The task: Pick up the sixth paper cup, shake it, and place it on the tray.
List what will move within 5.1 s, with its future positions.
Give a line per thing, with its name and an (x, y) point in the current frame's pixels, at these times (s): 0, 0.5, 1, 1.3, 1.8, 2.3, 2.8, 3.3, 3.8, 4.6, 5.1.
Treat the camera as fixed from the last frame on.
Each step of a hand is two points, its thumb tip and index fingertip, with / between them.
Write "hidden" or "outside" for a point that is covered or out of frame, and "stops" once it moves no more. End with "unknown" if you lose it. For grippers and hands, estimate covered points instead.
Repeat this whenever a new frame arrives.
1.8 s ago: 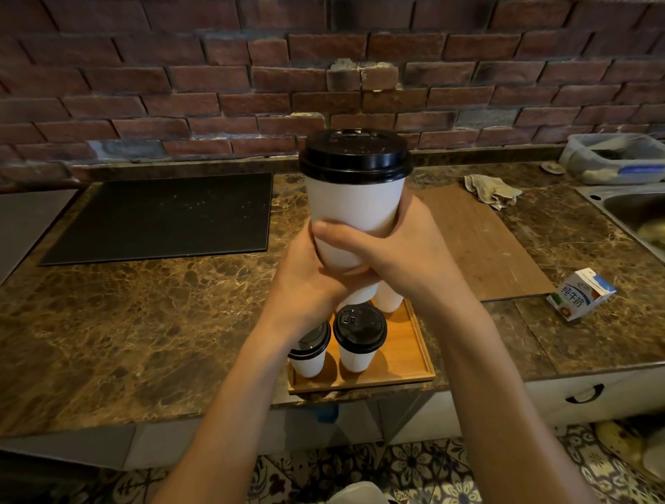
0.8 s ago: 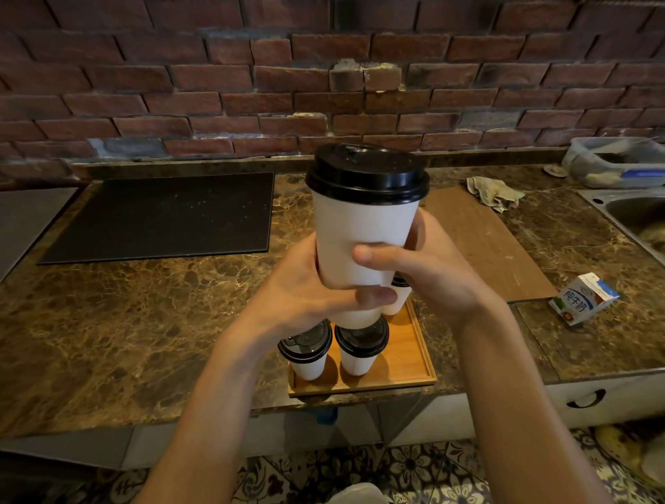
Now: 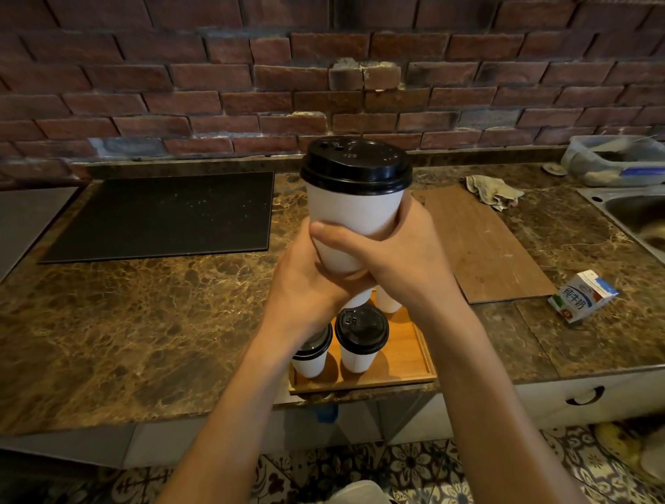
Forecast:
white paper cup with black lid: (353, 214) (360, 231) (355, 231) (352, 228) (354, 222) (351, 232) (342, 223) (340, 208) (356, 213) (350, 214) (355, 206)
left hand: (386, 271)/(348, 208) (383, 296)/(370, 228) (380, 295)/(372, 228) (375, 291)/(361, 223) (384, 285)/(352, 211) (371, 289)/(358, 226) (373, 284)/(349, 221) (374, 267)/(337, 206) (381, 269)/(359, 214) (384, 271)/(356, 216) (381, 270)/(353, 215)
right hand: (315, 229)/(358, 177) (342, 258)/(342, 197) (338, 256)/(342, 195) (321, 249)/(345, 190) (316, 237)/(354, 183) (333, 235)/(336, 195) (316, 232)/(334, 185) (304, 219)/(348, 174) (333, 213)/(347, 178) (321, 219)/(346, 179) (322, 213)/(359, 179)

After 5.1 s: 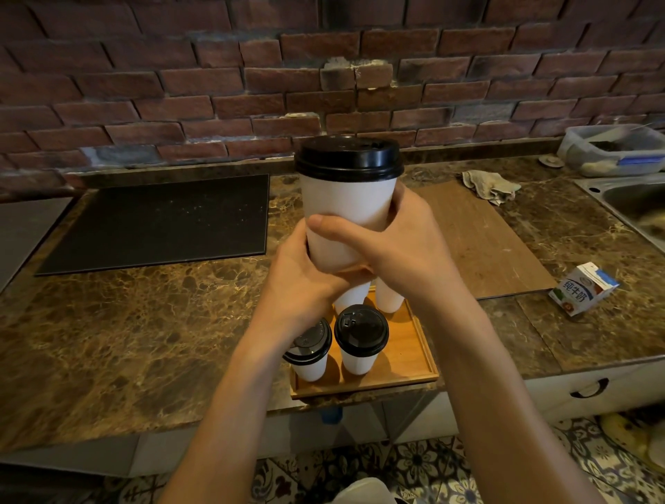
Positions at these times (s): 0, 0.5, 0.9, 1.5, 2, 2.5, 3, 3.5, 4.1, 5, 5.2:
white paper cup with black lid: (347, 210) (354, 225) (347, 221) (345, 208) (353, 220) (345, 218) (344, 207) (351, 216) (341, 216) (351, 219) (352, 225)
left hand: (376, 274)/(346, 219) (380, 280)/(363, 223) (375, 280)/(351, 221) (374, 273)/(344, 212) (375, 281)/(358, 221) (378, 278)/(353, 217) (378, 264)/(343, 204) (380, 278)/(356, 216) (378, 276)/(346, 210) (384, 282)/(357, 217) (385, 283)/(358, 218)
right hand: (314, 219)/(350, 182) (341, 231)/(342, 194) (315, 232)/(339, 187) (309, 225)/(347, 176) (336, 234)/(341, 189) (323, 234)/(336, 179) (307, 223)/(350, 168) (330, 229)/(344, 178) (313, 229)/(340, 171) (330, 228)/(346, 178) (332, 232)/(341, 183)

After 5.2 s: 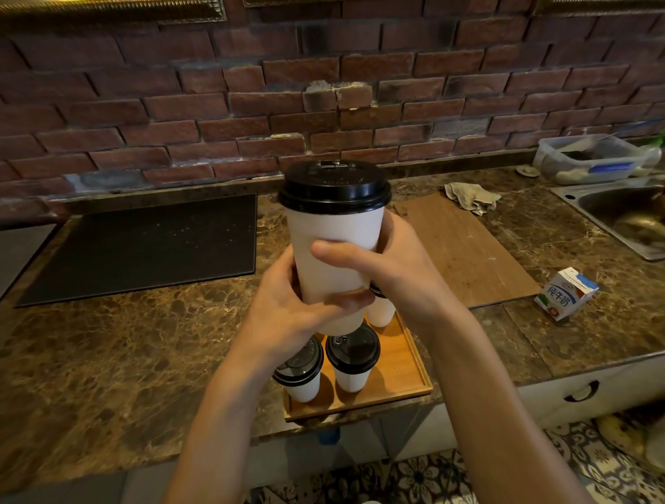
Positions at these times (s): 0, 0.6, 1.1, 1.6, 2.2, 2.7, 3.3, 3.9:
white paper cup with black lid: (335, 245) (326, 235) (328, 230) (330, 247) (323, 233) (334, 233) (334, 248) (330, 234)
right hand: (314, 254)/(322, 206) (289, 255)/(331, 196) (288, 248)/(335, 193) (308, 262)/(320, 212) (284, 252)/(333, 192) (296, 243)/(337, 188) (312, 254)/(319, 206) (294, 242)/(332, 190)

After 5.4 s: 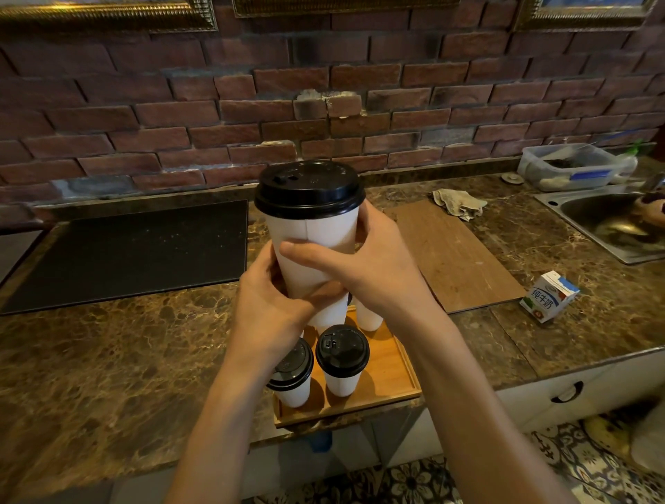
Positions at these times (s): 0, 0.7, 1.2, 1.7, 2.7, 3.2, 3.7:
white paper cup with black lid: (312, 241) (310, 239) (347, 236) (379, 253) (393, 345) stops
left hand: (347, 292)/(312, 230) (304, 273)/(288, 226) (237, 356)/(223, 338) (257, 389)/(236, 368) (258, 392)/(237, 370) (270, 403)/(265, 387) (282, 414)/(270, 400)
right hand: (286, 250)/(313, 199) (290, 257)/(318, 195) (325, 254)/(351, 194) (361, 272)/(386, 215) (380, 363)/(400, 325) (402, 376)/(413, 364) (411, 376)/(415, 369)

